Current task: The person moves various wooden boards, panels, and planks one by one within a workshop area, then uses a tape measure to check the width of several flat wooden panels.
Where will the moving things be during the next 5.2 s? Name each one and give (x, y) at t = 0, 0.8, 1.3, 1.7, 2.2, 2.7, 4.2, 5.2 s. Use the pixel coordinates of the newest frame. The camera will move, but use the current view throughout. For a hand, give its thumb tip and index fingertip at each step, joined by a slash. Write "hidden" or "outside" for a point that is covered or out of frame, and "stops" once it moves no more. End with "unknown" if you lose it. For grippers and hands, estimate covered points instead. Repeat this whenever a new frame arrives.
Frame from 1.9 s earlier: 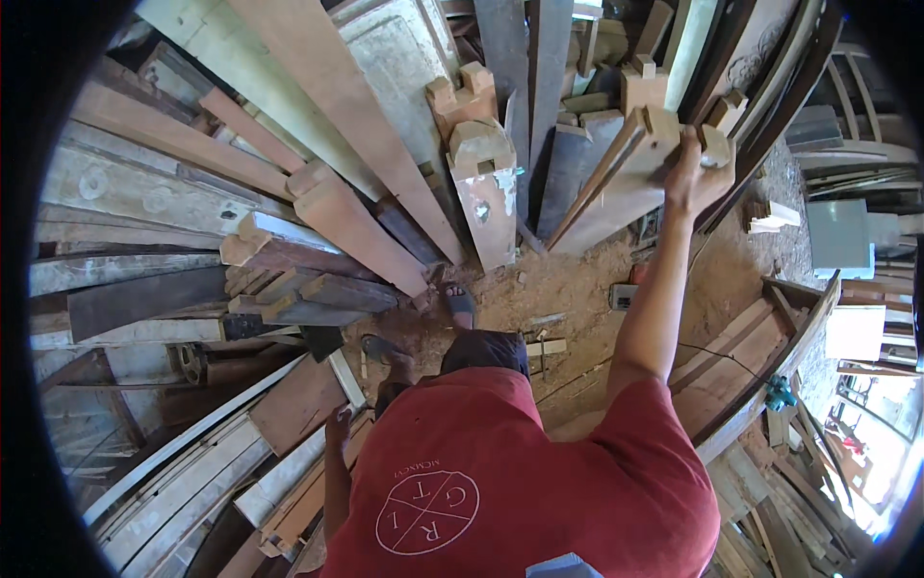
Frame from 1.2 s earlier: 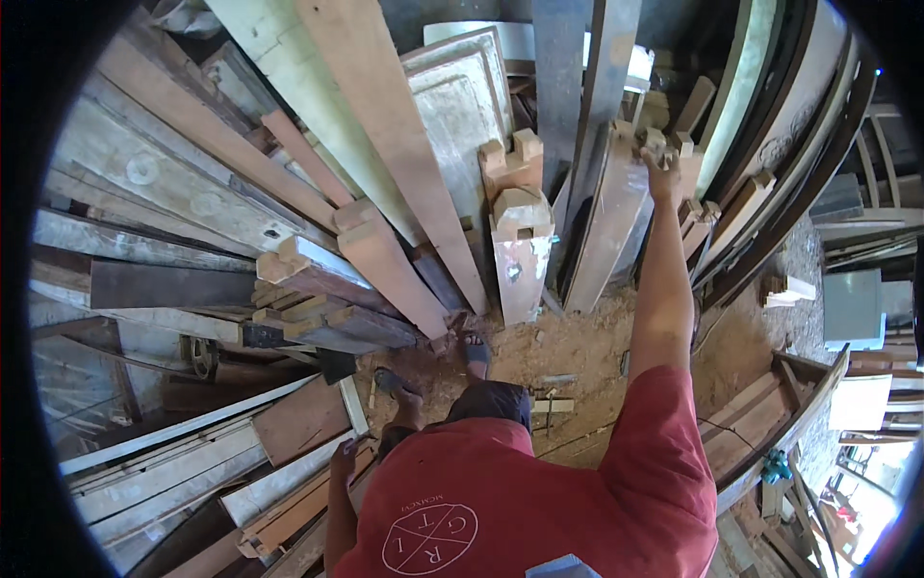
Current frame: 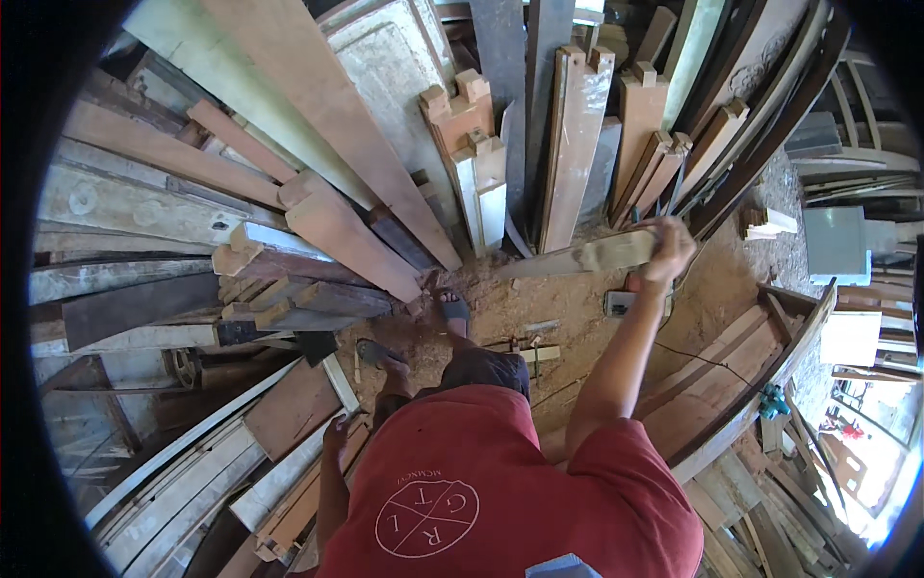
paint-stained board with rounded tenon and hole: (585, 259) (623, 153) (616, 145) stops
long tan plank: (325, 101) (325, 101) (325, 101) (311, 62) (324, 44) (146, 404) (116, 320) (116, 320)
left hand: (349, 419)/(344, 414) (340, 405)/(333, 400) (372, 430)/(366, 427) (383, 428)/(379, 426) (374, 407)/(364, 402) (372, 394)/(371, 390) (339, 428)/(342, 423) (382, 421)/(380, 418)
right hand: (666, 217)/(646, 220) (652, 104)/(655, 102) (346, 67)/(365, 43) (320, 50)/(332, 54) (368, 113)/(385, 111) (63, 359)/(89, 252) (308, 298)/(312, 284) (501, 152)/(511, 141)

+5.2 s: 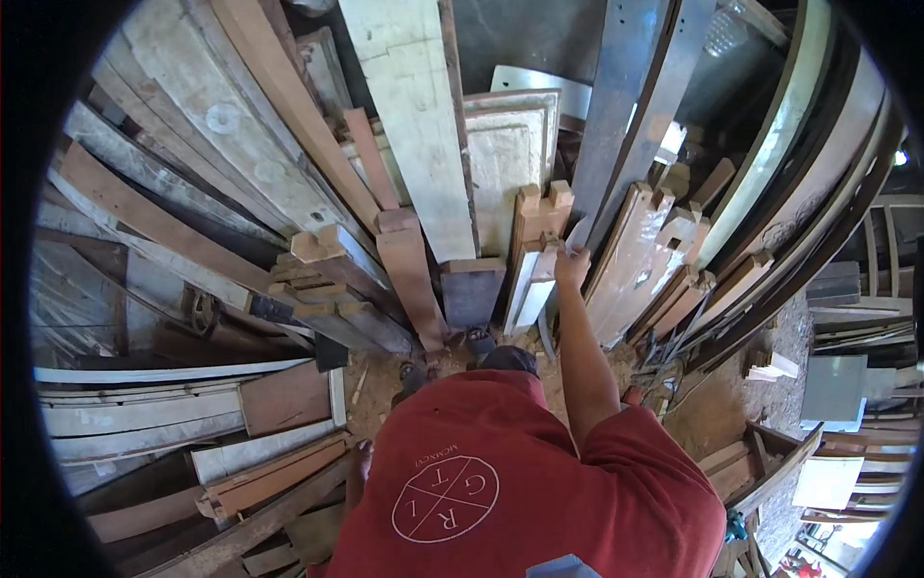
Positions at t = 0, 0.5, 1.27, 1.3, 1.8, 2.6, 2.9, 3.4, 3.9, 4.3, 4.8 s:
short white-painted board with tenon: (531, 286) (531, 288) (508, 276) (505, 273) (517, 285) (517, 285) (517, 285) (517, 285) (511, 276) (533, 285) (572, 272)
thin flexible wooden strip: (570, 253) (570, 253) (570, 253) (570, 253) (554, 270) (760, 439) hidden hidden hidden hidden hidden
left hand: (371, 443)/(368, 440) (364, 443)/(360, 439) (360, 402)/(357, 394) (361, 400)/(358, 392) (366, 435)/(364, 427) (395, 354)/(395, 348) (431, 304)/(430, 301) (372, 379)/(367, 374) (373, 437)/(368, 433) (378, 446)/(373, 443) (379, 426)/(375, 422)
right hand: (560, 253)/(571, 246) (527, 256)/(561, 242) (501, 275)/(531, 261) (501, 275)/(530, 260) (558, 234)/(571, 233) (805, 489)/(824, 487) (782, 531)/(797, 536) (670, 341)/(680, 341) (504, 245)/(539, 232) (534, 262)/(551, 255) (592, 249)/(604, 244)

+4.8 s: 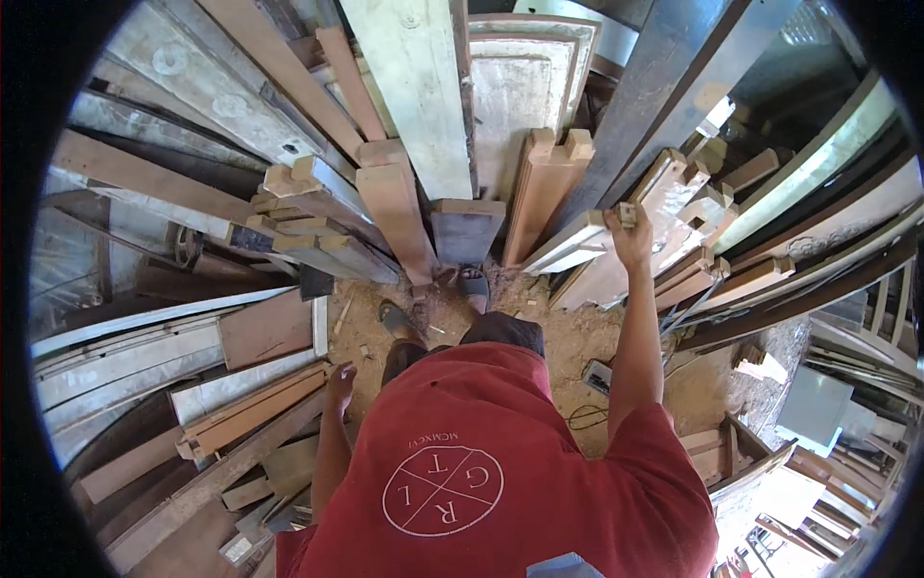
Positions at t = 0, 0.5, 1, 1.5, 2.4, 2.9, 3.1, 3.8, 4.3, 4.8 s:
orange-brown board with two tenons: (543, 195) (542, 196) (529, 211) (528, 248) (583, 242) stops
short dark grey board: (466, 231) (466, 231) (466, 231) (466, 231) (466, 231) (459, 233) (459, 233) (439, 281) (343, 308) (288, 284)
left hand: (353, 370)/(350, 364) (362, 380)/(359, 375) (359, 384)/(356, 378) (358, 376)/(354, 370) (360, 344)/(356, 339) (367, 405)/(363, 399) (371, 420)/(367, 416) (375, 401)/(370, 395) (378, 419)/(376, 414) (342, 438)/(341, 433)
right hand: (606, 212)/(620, 208) (561, 154)/(598, 149) (540, 166)/(569, 163) (561, 206)/(551, 219) (676, 225)/(684, 230) (475, 232)/(484, 200) (480, 237)/(481, 201) (457, 289)/(458, 281) (367, 308)/(366, 291) (300, 272)/(301, 254)

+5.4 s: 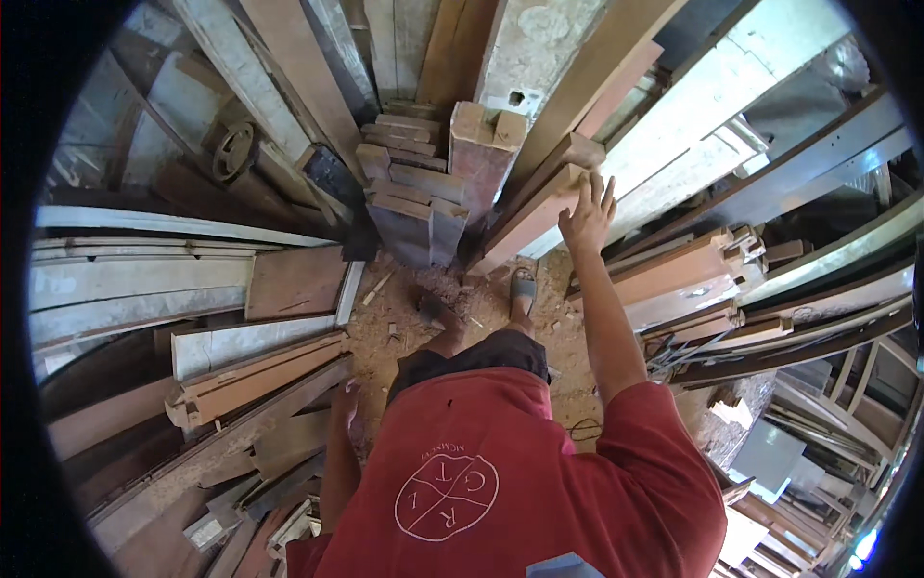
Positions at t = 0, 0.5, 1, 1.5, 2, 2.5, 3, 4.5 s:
medium-length tan beam: (531, 220) (491, 291) (422, 276) (385, 221) (388, 211) stops
medium-length reddish-brown beam: (556, 171) (556, 171) (556, 171) (556, 171) (525, 212) (500, 272) (446, 256) (436, 234)
long wide pale green plank: (707, 101) (707, 101) (707, 101) (707, 101) (707, 101) (707, 101) (707, 101) (747, 106)
left hand: (358, 385)/(353, 379) (374, 357)/(368, 348) (393, 374)/(388, 368) (385, 408)/(381, 405) (370, 400)/(369, 397) (366, 370)/(362, 365) (366, 400)/(362, 395) (442, 325)/(434, 318)
right hand: (572, 211)/(586, 177) (508, 311)/(512, 284) (434, 283)/(440, 240) (404, 197)/(397, 176) (577, 185)/(587, 146) (529, 282)/(525, 254) (463, 266)/(471, 237) (804, 121)/(785, 119)

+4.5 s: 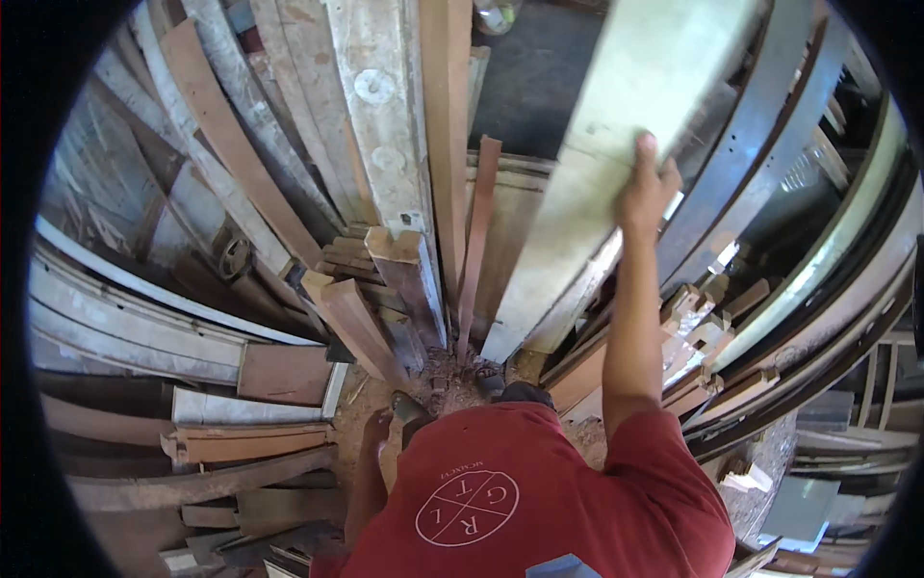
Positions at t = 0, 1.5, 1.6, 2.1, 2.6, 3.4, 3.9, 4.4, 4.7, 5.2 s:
long wide pale green plank: (599, 159) (739, 235) (718, 203) (672, 140) (635, 119) (634, 132) (606, 166) (596, 181) (614, 167) (614, 167)
thin reddish wooden slat: (476, 243) (381, 301) (358, 312) (316, 359) (311, 343) (351, 299) (293, 380) (209, 367) (191, 304) (279, 239)
left hand: (393, 414)/(390, 408) (390, 282)/(382, 279) (358, 295)/(360, 293) (283, 339)/(300, 343) (260, 325)/(270, 319) (343, 284)/(329, 281) (295, 366)/(304, 362) (222, 353)/(229, 354) (201, 286)/(209, 289) (293, 259)/(301, 258)
right hand: (649, 141)/(644, 152) (727, 254)/(715, 244) (712, 209)/(698, 205) (659, 126)/(660, 133) (625, 118)/(639, 132) (630, 117)/(644, 126) (667, 119)/(664, 132) (673, 123)/(685, 139) (652, 228)/(668, 233) (605, 327)/(619, 319)

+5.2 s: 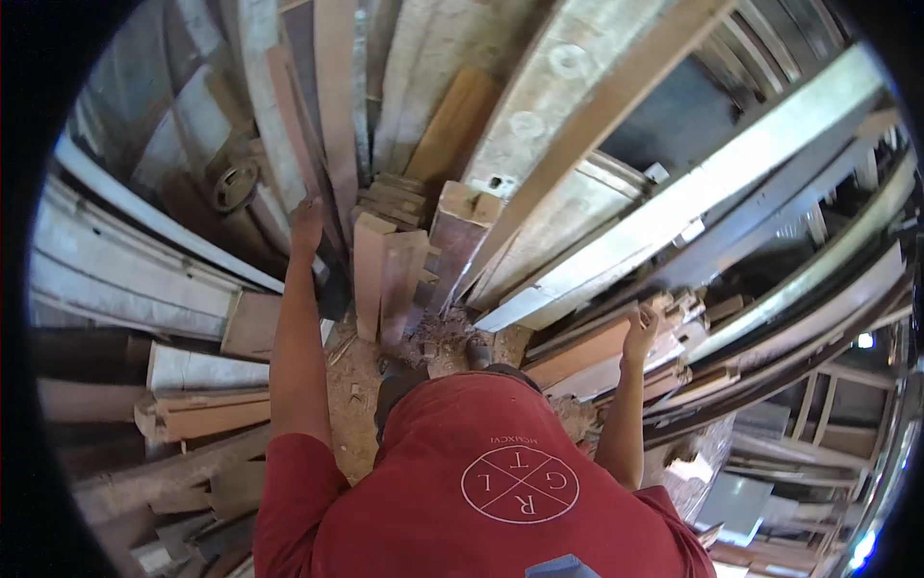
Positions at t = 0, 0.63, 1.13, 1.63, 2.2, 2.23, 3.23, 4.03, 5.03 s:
thin reddish wooden slat: (306, 173) hidden hidden (283, 142) stops
green tape measure: outside outside outside (441, 563) (431, 453) (446, 434) (618, 320) (569, 343) (575, 338)
left hand: (312, 200)/(315, 200) (382, 401)/(377, 401) (440, 574)/outside outside (419, 445)/(397, 444) (429, 425)/(407, 421) (579, 311)/(563, 302) (528, 329)/(514, 324) (533, 328)/(521, 323)
right hand: (633, 307)/(641, 301) (499, 290)/(493, 281) (376, 388)/(363, 382) (438, 411)/(428, 399) (486, 399)/(463, 371) (492, 396)/(468, 364) (577, 332)/(589, 284) (540, 348)/(521, 300) (560, 335)/(538, 305)

